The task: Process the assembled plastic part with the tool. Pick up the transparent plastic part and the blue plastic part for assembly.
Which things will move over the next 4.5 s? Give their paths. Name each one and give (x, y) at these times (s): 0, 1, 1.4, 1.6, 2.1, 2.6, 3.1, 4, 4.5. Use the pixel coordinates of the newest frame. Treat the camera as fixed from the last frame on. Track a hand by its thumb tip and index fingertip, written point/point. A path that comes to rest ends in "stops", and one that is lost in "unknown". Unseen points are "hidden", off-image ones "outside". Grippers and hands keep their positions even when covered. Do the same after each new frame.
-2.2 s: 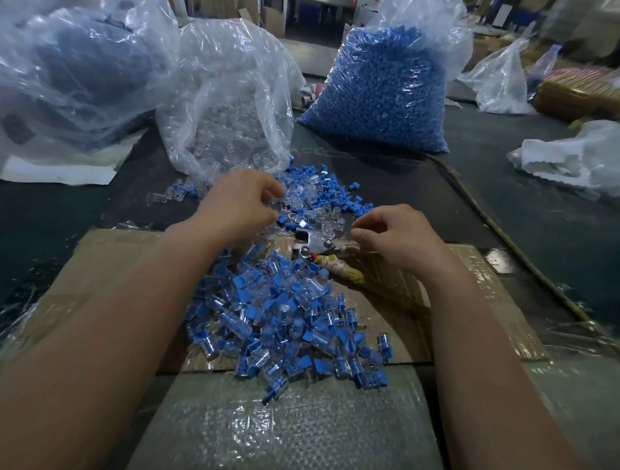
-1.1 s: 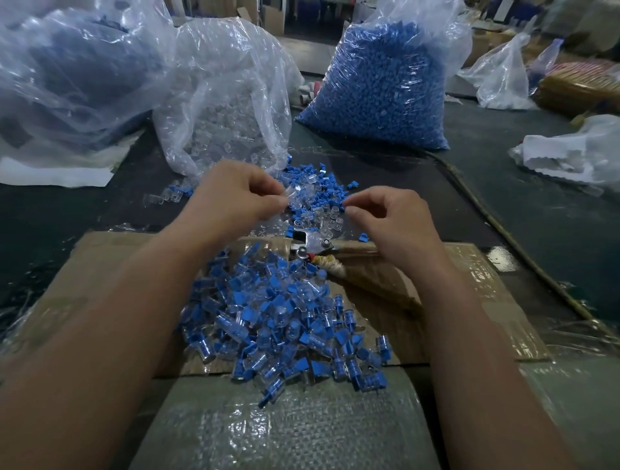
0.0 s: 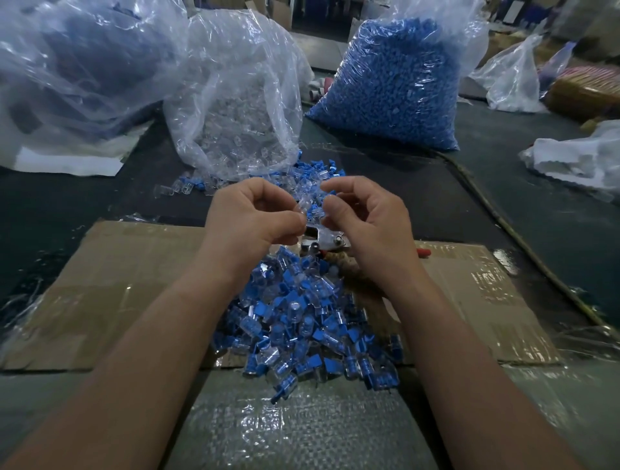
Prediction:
metal pliers with wrapped handle: (339, 254) (339, 254) (339, 254) (339, 254) (339, 254) (339, 254) (339, 254) (346, 255) (352, 212)
small transparent plastic part: (301, 215) (305, 215) (302, 215) (304, 214) (302, 211) (306, 215) (305, 221) (284, 205) (279, 197)
small blue plastic part: (325, 194) (310, 212) (310, 213) (311, 211) (308, 211) (313, 214) (311, 222) (289, 203) (284, 195)
left hand: (306, 221)/(298, 206) (313, 221)/(316, 207) (325, 221)/(312, 208) (312, 222)/(314, 207) (302, 214)/(302, 210) (303, 222)/(307, 213) (309, 228)/(307, 220) (284, 208)/(284, 203) (280, 200)/(280, 197)
right hand: (319, 198)/(317, 191) (309, 209)/(311, 206) (310, 209)/(304, 204) (313, 207)/(307, 203) (293, 229)/(298, 198) (303, 223)/(306, 188) (303, 228)/(302, 202) (350, 275)/(342, 241) (349, 226)/(352, 213)

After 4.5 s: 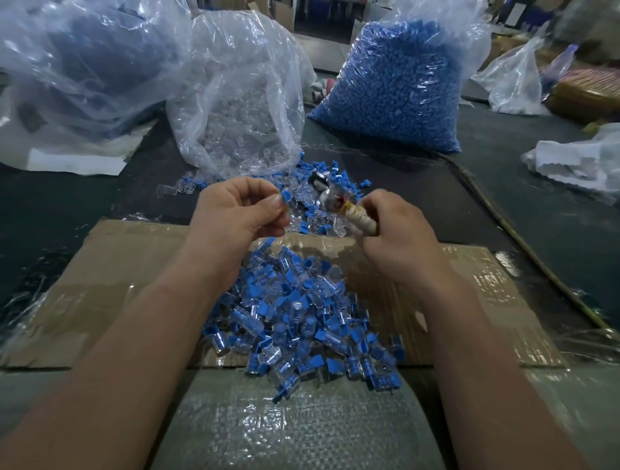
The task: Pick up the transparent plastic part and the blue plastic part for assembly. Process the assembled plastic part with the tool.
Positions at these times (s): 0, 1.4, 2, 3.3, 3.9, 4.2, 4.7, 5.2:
metal pliers with wrapped handle: (355, 212) (333, 217) (334, 220) (351, 253) (357, 258) (359, 258) (360, 259) (355, 261)
small transparent plastic part: hidden hidden hidden hidden hidden hidden (300, 188) (291, 208)
left hand: (283, 201)/(283, 197) (284, 193)/(286, 188) (282, 194)/(285, 192) (316, 223)/(318, 225) (284, 192)/(288, 171) (303, 206)/(307, 180) (300, 185)/(300, 184) (295, 215)/(289, 201)
right hand: (351, 227)/(355, 214) (320, 228)/(321, 224) (323, 228)/(323, 225) (338, 276)/(343, 237) (347, 279)/(345, 236) (350, 280)/(348, 238) (351, 280)/(347, 237) (365, 222)/(363, 220)

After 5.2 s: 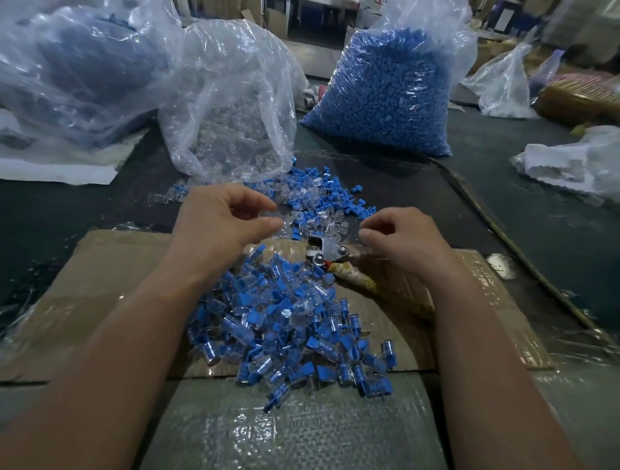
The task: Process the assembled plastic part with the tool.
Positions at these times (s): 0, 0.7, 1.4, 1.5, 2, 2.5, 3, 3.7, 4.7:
small transparent plastic part: (280, 215) (280, 218) (281, 216) (282, 216) (280, 213) (284, 215) (294, 218) (292, 218) (293, 225)
small blue plastic part: hidden hidden hidden hidden (345, 234) (352, 206) (302, 222) (298, 215) (299, 223)
left hand: (285, 222)/(278, 209) (281, 223)/(291, 205) (281, 220)/(287, 206) (281, 221)/(287, 207) (279, 218)/(285, 203) (284, 223)/(285, 211) (292, 224)/(294, 213) (294, 224)/(296, 213) (295, 234)/(297, 223)
right hand: (356, 228)/(354, 226) (364, 226)/(354, 223) (356, 229)/(341, 229) (352, 229)/(339, 228) (343, 239)/(340, 230) (348, 202)/(350, 204) (295, 231)/(298, 220) (291, 226)/(293, 195) (297, 231)/(298, 219)

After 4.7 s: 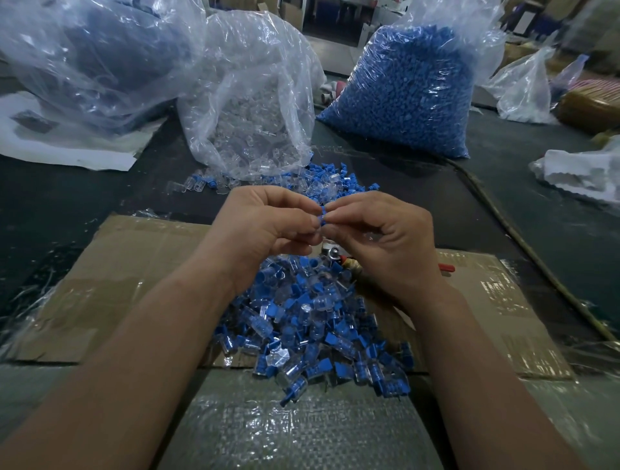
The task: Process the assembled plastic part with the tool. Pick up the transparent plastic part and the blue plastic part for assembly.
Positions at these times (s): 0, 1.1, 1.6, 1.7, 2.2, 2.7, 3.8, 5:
metal pliers with wrapped handle: (352, 264) (352, 264) (352, 264) (352, 264) (352, 264) (352, 264) (358, 209) (345, 221)
small transparent plastic part: (317, 220) (317, 221) (319, 223) (320, 224) (319, 228) (302, 211) (297, 192) (301, 195)
small blue plastic part: (323, 218) (326, 220) (328, 223) (327, 225) (326, 228) hidden (301, 188) (304, 191)
left hand: (318, 229)/(322, 218) (319, 228)/(321, 218) (319, 228)/(322, 217) (321, 231)/(322, 220) (320, 232)/(323, 227) (301, 209)/(306, 207) (296, 193)/(299, 187) (297, 193)/(302, 189)
right hand: (320, 226)/(322, 214) (317, 228)/(319, 199) (320, 229)/(320, 207) (320, 231)/(319, 209) (318, 232)/(319, 210) (364, 258)/(365, 233) (357, 234)/(360, 215) (345, 243)/(343, 232)

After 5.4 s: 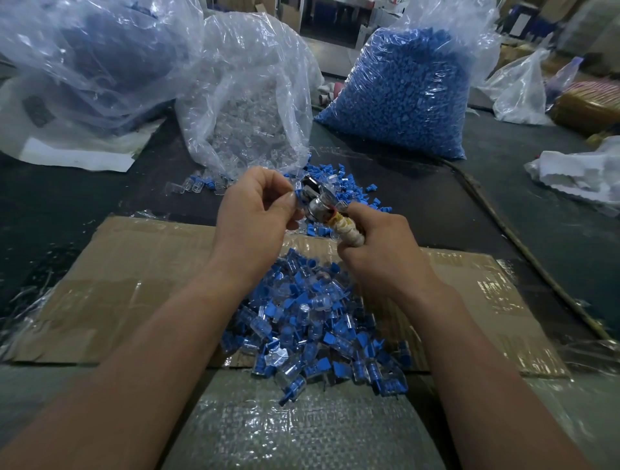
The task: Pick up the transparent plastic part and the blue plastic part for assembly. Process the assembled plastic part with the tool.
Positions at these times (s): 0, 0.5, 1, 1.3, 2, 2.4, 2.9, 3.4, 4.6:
metal pliers with wrapped handle: (342, 224) (360, 232) (363, 255) (367, 257) (360, 262) stops
small transparent plastic part: hidden hidden hidden hidden hidden hidden (280, 186) (269, 193) (291, 208)
left hand: (293, 194)/(297, 192) (292, 202)/(298, 196) (329, 268)/(330, 263) (295, 202)/(290, 204) (289, 185)/(297, 154) (279, 196)/(287, 192) (284, 182)/(281, 189) (262, 191)/(270, 188) (284, 211)/(293, 203)
right hand: (340, 242)/(342, 239) (355, 259)/(350, 230) (347, 282)/(349, 244) (351, 284)/(355, 242) (353, 248)/(358, 243) (353, 247)/(359, 241) (354, 246)/(361, 244) (379, 215)/(375, 214) (351, 209)/(350, 201)

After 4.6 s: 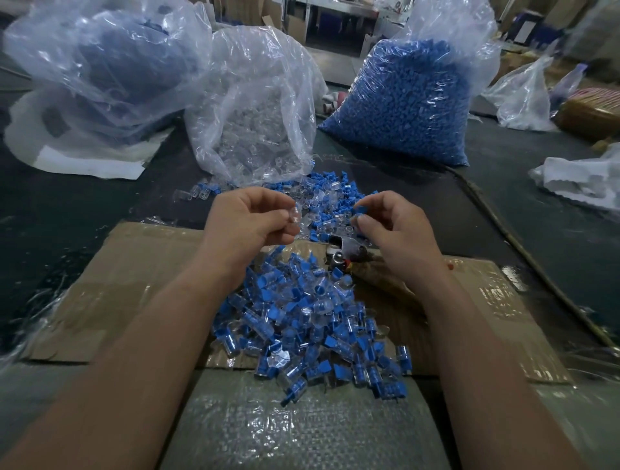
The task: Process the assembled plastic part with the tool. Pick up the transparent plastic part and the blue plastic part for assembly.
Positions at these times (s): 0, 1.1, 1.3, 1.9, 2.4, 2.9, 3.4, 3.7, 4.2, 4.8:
metal pliers with wrapped handle: (366, 266) (366, 266) (366, 266) (366, 266) (366, 266) (366, 266) (366, 266) (366, 267) (361, 226) (342, 227)
small transparent plastic part: (294, 214) (314, 211) (313, 213) (318, 225) (323, 230) (321, 231) (305, 218) (299, 214) (297, 210) (294, 199)
small blue plastic part: (359, 210) (333, 217) (330, 216) (326, 224) (328, 230) (327, 231) (312, 218) (304, 211) (302, 207) (298, 196)
left hand: (287, 217)/(295, 209) (316, 220)/(314, 198) (313, 218)/(311, 209) (317, 223)/(321, 220) (323, 237)/(324, 228) (321, 234)/(324, 231) (304, 219)/(305, 217) (299, 217)/(299, 215) (297, 213)/(297, 210) (294, 201)/(294, 197)
right hand: (352, 215)/(351, 207) (317, 224)/(323, 206) (315, 226)/(325, 207) (314, 235)/(318, 209) (312, 241)/(319, 217) (314, 239)/(317, 211) (358, 255)/(363, 232) (370, 305)/(370, 250) (372, 255)/(367, 245) (343, 255)/(343, 232)

